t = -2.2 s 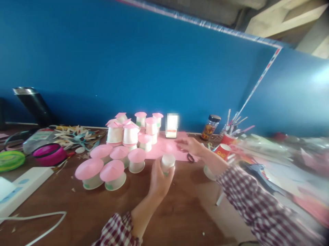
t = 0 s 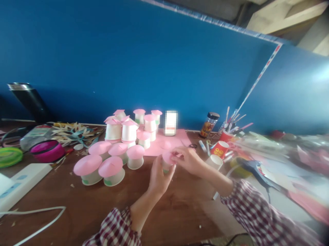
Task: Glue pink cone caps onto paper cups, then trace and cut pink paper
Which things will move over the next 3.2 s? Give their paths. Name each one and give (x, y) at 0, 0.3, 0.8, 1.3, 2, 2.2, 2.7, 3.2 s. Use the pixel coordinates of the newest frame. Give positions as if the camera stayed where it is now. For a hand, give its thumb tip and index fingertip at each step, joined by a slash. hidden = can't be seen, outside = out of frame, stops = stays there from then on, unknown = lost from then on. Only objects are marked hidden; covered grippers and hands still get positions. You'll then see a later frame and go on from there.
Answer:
small white paper cup: (167, 166) (167, 166) (167, 166) (166, 166) (166, 165) (165, 164) (166, 164) (175, 167)
left hand: (173, 164)/(168, 156) (173, 164)/(168, 156) (173, 164)/(168, 155) (173, 163)/(167, 155) (173, 163)/(167, 156) (172, 161)/(166, 155) (173, 161)/(166, 155) (180, 167)/(171, 156)
right hand: (173, 158)/(170, 154) (173, 157)/(170, 152) (176, 153)/(172, 149) (181, 159)/(171, 157) (181, 158)/(172, 155) (182, 162)/(178, 152) (224, 219)/(215, 217) (180, 177)/(184, 161)

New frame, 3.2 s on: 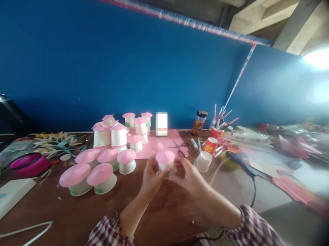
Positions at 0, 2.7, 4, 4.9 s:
small white paper cup: (166, 167) (185, 133) stops
small pink cone cap: (165, 157) (186, 127) stops
white paper cup with green print: (203, 161) (203, 161) (198, 159) (215, 160)
left hand: (170, 167)/(161, 157) (164, 165)/(167, 168) (175, 170)/(175, 170) (191, 170)/(188, 166)
right hand: (171, 177)/(175, 161) (157, 147)/(157, 148) (205, 155)/(204, 148) (229, 157)/(227, 150)

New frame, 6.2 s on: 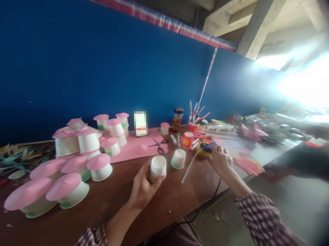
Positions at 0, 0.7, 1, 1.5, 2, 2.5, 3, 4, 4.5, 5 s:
blue hot glue gun: (210, 147) (221, 144) (205, 151) (195, 179) (192, 184) (190, 183) (196, 174) (195, 172) (196, 175) (213, 151)
right hand: (207, 154)/(210, 149) (222, 148)/(221, 148) (207, 160)/(208, 163) (196, 186)/(192, 175) (198, 189)/(190, 176) (199, 189)/(190, 176) (198, 183)/(194, 176) (199, 183)/(199, 185) (198, 185)/(194, 179) (215, 158)/(214, 148)

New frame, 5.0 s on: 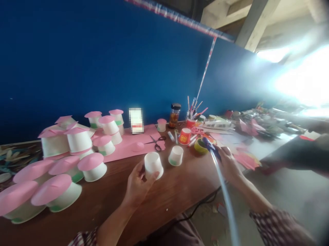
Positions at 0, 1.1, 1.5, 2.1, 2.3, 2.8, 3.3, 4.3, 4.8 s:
white paper cup: (153, 165) (136, 171) (129, 166) (129, 166) (131, 167) (135, 171) (137, 178) stops
pink cone cap: (137, 146) (137, 146) (138, 145) (140, 142) (142, 141) (143, 148) (137, 158) (137, 166) (137, 167)
left hand: (157, 174)/(150, 159) (139, 181)/(134, 164) (134, 172)/(125, 161) (134, 172)/(125, 160) (135, 173)/(127, 160) (138, 176)/(135, 163) (122, 165)/(126, 163) (129, 163)/(127, 166) (130, 165)/(127, 166)
right hand: (213, 154)/(212, 144) (141, 146)/(140, 146) unknown

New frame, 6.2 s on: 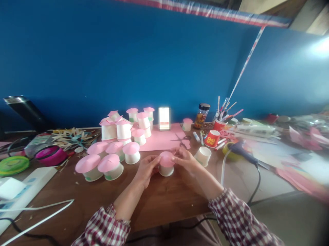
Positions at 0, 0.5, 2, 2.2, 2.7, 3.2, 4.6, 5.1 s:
white paper cup: (166, 169) (166, 169) (166, 164) (163, 149) (138, 129) stops
pink cone cap: (167, 159) (167, 159) (168, 154) (166, 138) (138, 120) (134, 122) stops
left hand: (163, 155)/(161, 158) (163, 155)/(161, 158) (156, 154)/(157, 159) (156, 156)/(156, 158) (159, 160)/(160, 159) (161, 160)/(162, 162) (168, 167)/(168, 166) (168, 168)/(169, 167)
right hand: (171, 157)/(171, 151) (169, 161)/(170, 151) (168, 162)/(171, 146) (166, 147)/(172, 132) (138, 128)/(146, 113) (134, 129)/(140, 115) unknown

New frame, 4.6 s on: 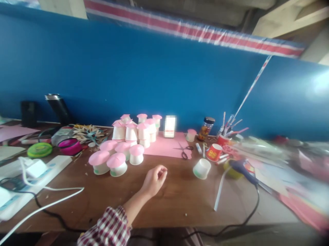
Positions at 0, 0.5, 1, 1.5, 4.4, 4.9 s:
left hand: (168, 173)/(168, 172) (167, 174)/(168, 173) (167, 174)/(167, 174) (167, 174)/(168, 175) (144, 178)/(147, 181) (157, 159)/(157, 161)

